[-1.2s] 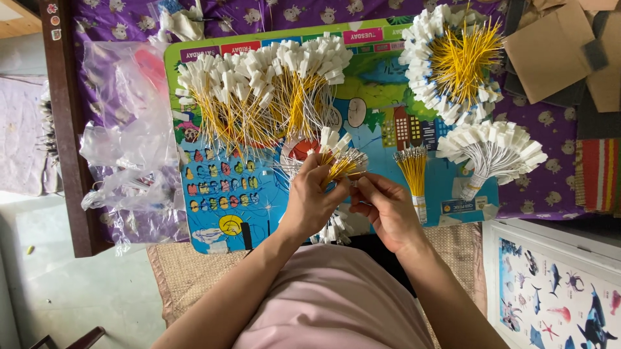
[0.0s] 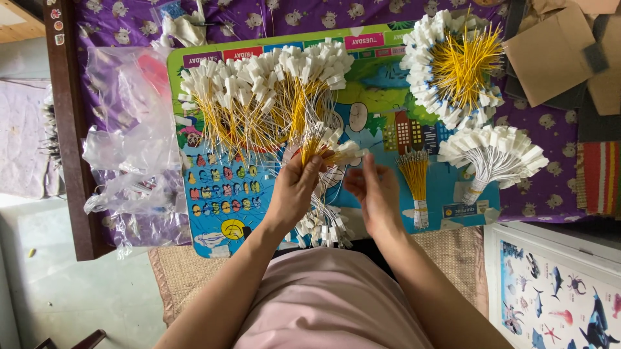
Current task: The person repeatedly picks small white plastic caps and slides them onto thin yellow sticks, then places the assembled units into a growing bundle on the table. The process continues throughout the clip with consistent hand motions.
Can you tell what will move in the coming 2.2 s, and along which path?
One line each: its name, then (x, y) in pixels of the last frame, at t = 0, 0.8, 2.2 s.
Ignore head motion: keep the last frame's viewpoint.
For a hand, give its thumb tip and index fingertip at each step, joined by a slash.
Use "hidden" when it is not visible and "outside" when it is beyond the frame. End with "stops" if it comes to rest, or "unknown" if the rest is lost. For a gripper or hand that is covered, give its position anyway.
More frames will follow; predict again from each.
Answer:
bunch of yellow and white wires with white caps: (335, 155) (349, 167) (395, 161)
small bunch of uncapped yellow wires: (310, 148) (248, 158) (332, 212)
left hand: (318, 153)/(330, 168) (261, 162)/(275, 177) (330, 221)/(330, 201)
right hand: (368, 157)/(363, 167) (347, 150)/(345, 156) (416, 130)/(405, 125)

